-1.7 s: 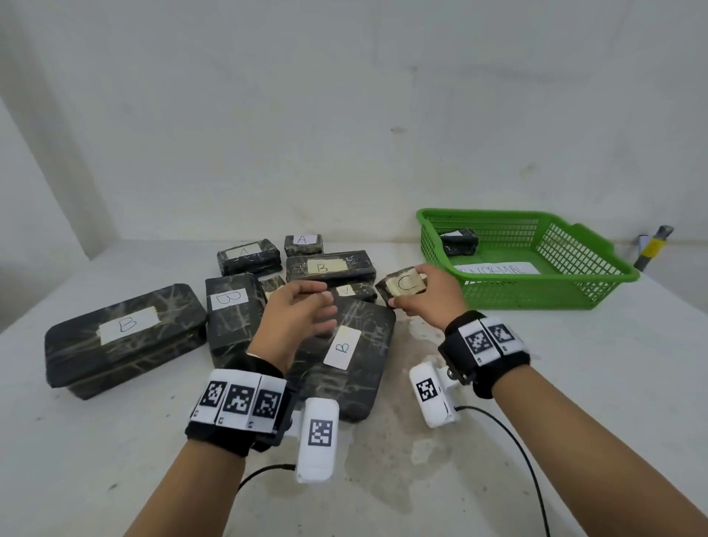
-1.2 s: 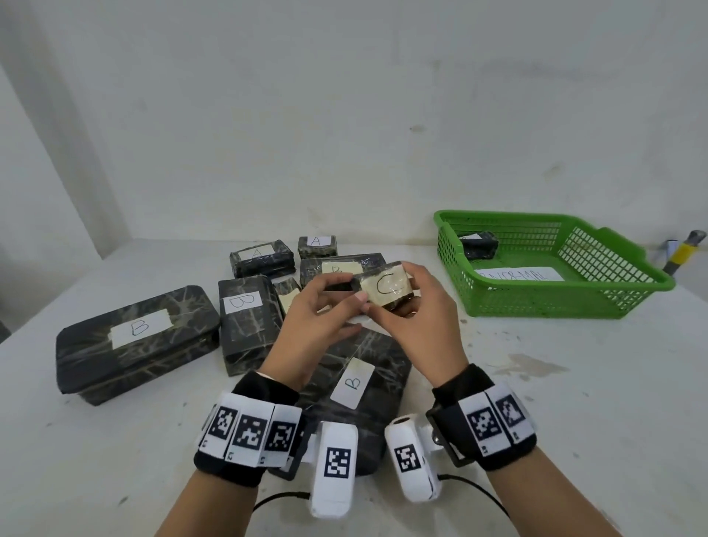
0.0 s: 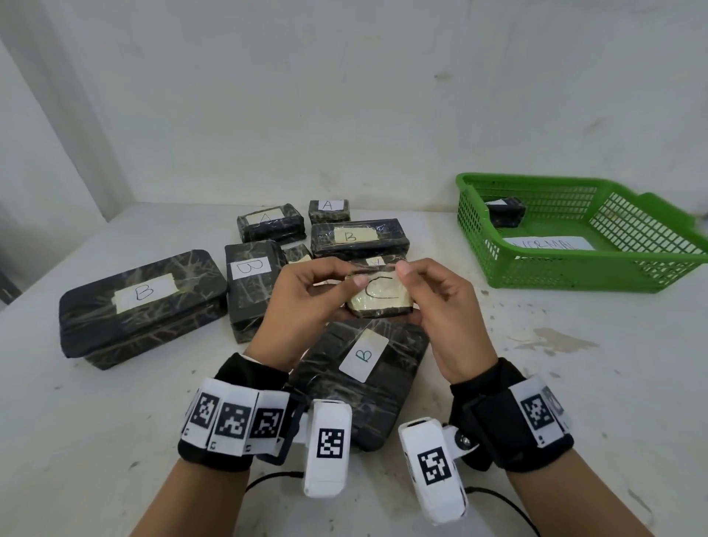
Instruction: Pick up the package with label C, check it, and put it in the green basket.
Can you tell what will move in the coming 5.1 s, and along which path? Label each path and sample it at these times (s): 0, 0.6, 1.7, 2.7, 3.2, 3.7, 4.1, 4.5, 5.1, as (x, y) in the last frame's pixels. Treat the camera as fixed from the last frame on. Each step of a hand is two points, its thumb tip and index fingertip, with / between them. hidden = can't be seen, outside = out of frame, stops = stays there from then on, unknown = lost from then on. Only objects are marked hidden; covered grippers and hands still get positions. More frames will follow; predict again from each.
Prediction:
small dark package labeled C: (381, 292) (385, 280) (377, 279) (377, 286) (384, 293) (386, 288) (375, 279) (378, 283) (376, 296)
left hand: (363, 278)/(368, 280) (374, 288)/(374, 266) (355, 274)/(369, 256) (355, 273)/(368, 286) (370, 284)/(374, 291) (373, 289)/(375, 288) (370, 295)/(368, 268) (365, 269)/(370, 253) (363, 277)/(360, 292)
right hand: (398, 264)/(387, 275) (397, 276)/(394, 263) (396, 275)/(383, 258) (398, 270)/(380, 276) (395, 275)/(387, 283) (395, 276)/(386, 273) (395, 270)/(377, 256) (394, 278)/(386, 266) (391, 274)/(379, 282)

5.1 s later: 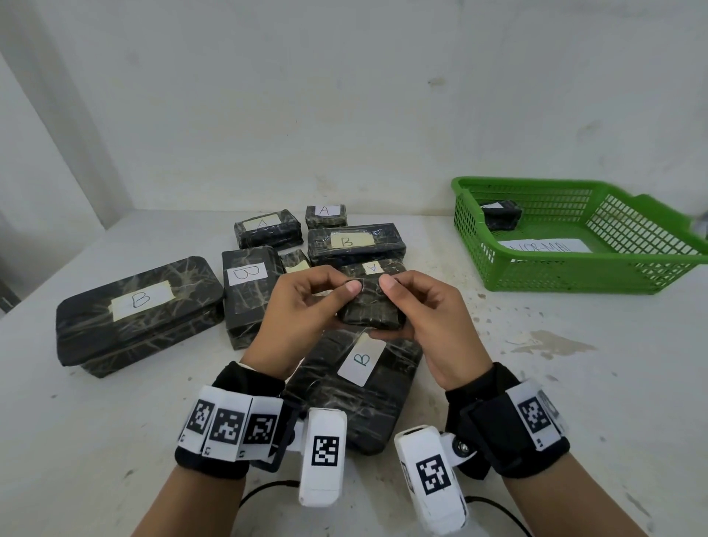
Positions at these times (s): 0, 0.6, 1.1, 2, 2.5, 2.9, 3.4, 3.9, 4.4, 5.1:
small dark package labeled C: (371, 301) (378, 301) (369, 292) (369, 291) (373, 295) (373, 294) (371, 294) (371, 284) (376, 285) (375, 279)
left hand: (357, 283)/(355, 298) (362, 290)/(364, 294) (354, 292)/(359, 285) (355, 271)/(359, 273) (360, 282)/(357, 290) (360, 287)/(355, 290) (352, 275)/(354, 289) (359, 276)/(353, 261) (360, 288)/(363, 272) (361, 288)/(357, 260)
right hand: (385, 279)/(374, 287) (388, 280)/(380, 281) (375, 292)/(370, 277) (388, 280)/(375, 270) (390, 275)/(374, 282) (382, 283)/(373, 277) (374, 289)/(374, 265) (370, 297)/(381, 263) (398, 275)/(374, 272) (379, 287)/(371, 271)

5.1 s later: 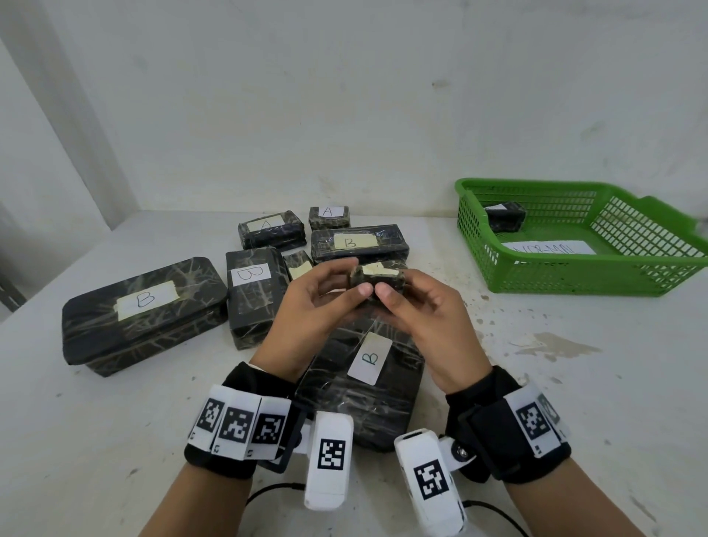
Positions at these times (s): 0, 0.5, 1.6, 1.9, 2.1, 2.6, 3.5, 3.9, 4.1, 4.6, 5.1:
small dark package labeled C: (378, 280) (372, 287) (377, 296) (375, 300) (370, 298) (370, 292) (439, 271) (521, 244) (538, 211) (552, 202) (541, 221)
left hand: (365, 288)/(361, 261) (375, 292)/(362, 257) (366, 284)/(373, 282) (371, 279)/(372, 294) (359, 277)/(368, 289) (349, 269)/(368, 281) (466, 282)/(441, 258) (544, 261)/(526, 232) (560, 219)/(517, 192) (486, 219)/(472, 193) (486, 221)/(473, 190)
right hand: (383, 288)/(375, 272) (391, 286)/(397, 255) (400, 276)/(382, 275) (394, 281)/(379, 280) (382, 285)/(373, 277) (376, 293)/(385, 269) (488, 271)/(456, 261) (572, 235)/(549, 242) (575, 201)/(560, 207) (573, 189)/(575, 197) (563, 217)/(572, 221)

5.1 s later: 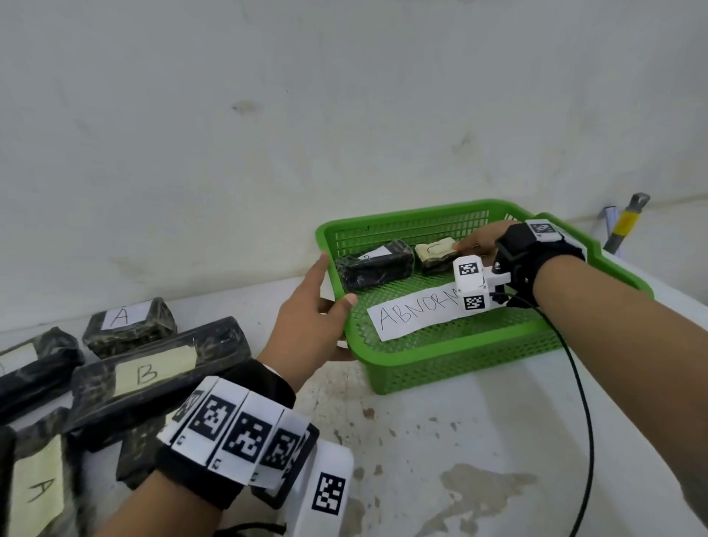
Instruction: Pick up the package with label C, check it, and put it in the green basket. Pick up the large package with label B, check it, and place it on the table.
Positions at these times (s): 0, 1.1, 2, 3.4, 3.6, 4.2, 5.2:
small dark package labeled C: (437, 255) hidden (426, 288) stops
left hand: (349, 295)/(327, 249) (264, 322)/(264, 307) outside outside outside outside outside
right hand: (458, 250)/(467, 256) (354, 274)/(354, 275) outside outside/(146, 536) outside/(173, 506) outside outside

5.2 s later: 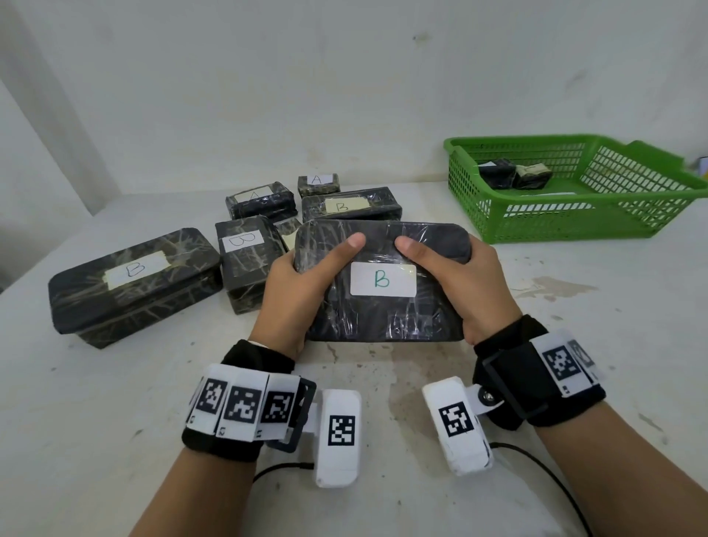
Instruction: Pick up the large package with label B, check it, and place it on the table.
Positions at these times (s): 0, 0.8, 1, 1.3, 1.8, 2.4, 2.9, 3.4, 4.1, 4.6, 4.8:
large flat dark package labeled B: (383, 280) (370, 249) (374, 234) (370, 224) (367, 225) (378, 212) (376, 224) (375, 228) (375, 241) (380, 246) (382, 245)
left hand: (365, 237)/(353, 243) (334, 236)/(328, 237) (344, 236)/(328, 222) (352, 247)/(321, 215) (351, 254)/(314, 219) (355, 237)/(328, 214) (319, 212)/(320, 226) (328, 231)/(320, 232) (356, 239)/(328, 213) (365, 251)/(326, 215) (366, 245)/(329, 212)
right hand: (399, 244)/(411, 240) (402, 250)/(420, 221) (406, 243)/(425, 210) (398, 245)/(420, 199) (401, 238)/(418, 200) (437, 216)/(437, 186) (443, 203)/(428, 182) (442, 205)/(420, 218) (424, 228)/(419, 218) (413, 246)/(414, 216) (411, 257)/(417, 214)

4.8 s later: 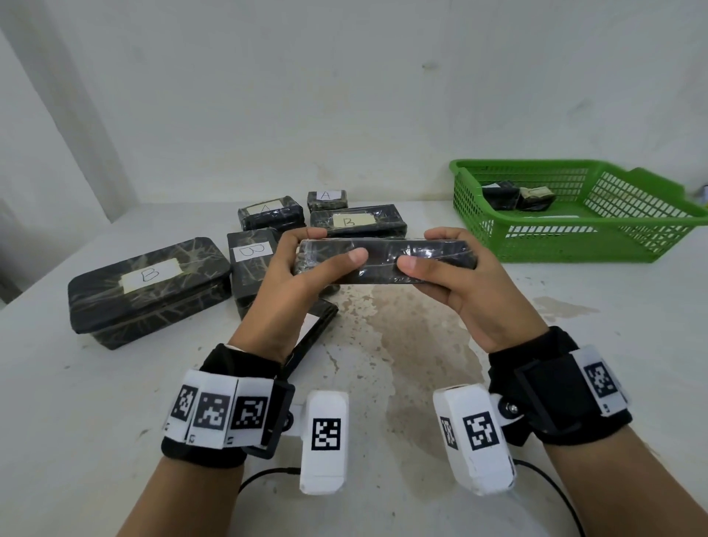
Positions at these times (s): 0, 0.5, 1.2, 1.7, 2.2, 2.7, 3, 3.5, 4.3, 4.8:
large flat dark package labeled B: (384, 260) (376, 253) (368, 253) (370, 265) (373, 277) (384, 283) (390, 280) (385, 275) (369, 261) (375, 249)
left hand: (369, 260)/(336, 227) (329, 230)/(313, 208) (315, 219)/(326, 227) (304, 216)/(323, 233) (326, 221)/(328, 256) (355, 256)/(343, 248) (370, 261)/(347, 241) (364, 271)/(345, 243) (328, 236)/(325, 232) (337, 232)/(325, 215)
right hand: (411, 273)/(419, 232) (425, 242)/(419, 211) (430, 255)/(415, 223) (419, 249)/(412, 233) (427, 231)/(413, 241) (419, 232)/(416, 240) (418, 241)/(420, 239) (405, 259)/(432, 237) (390, 289)/(424, 215) (403, 270)/(442, 219)

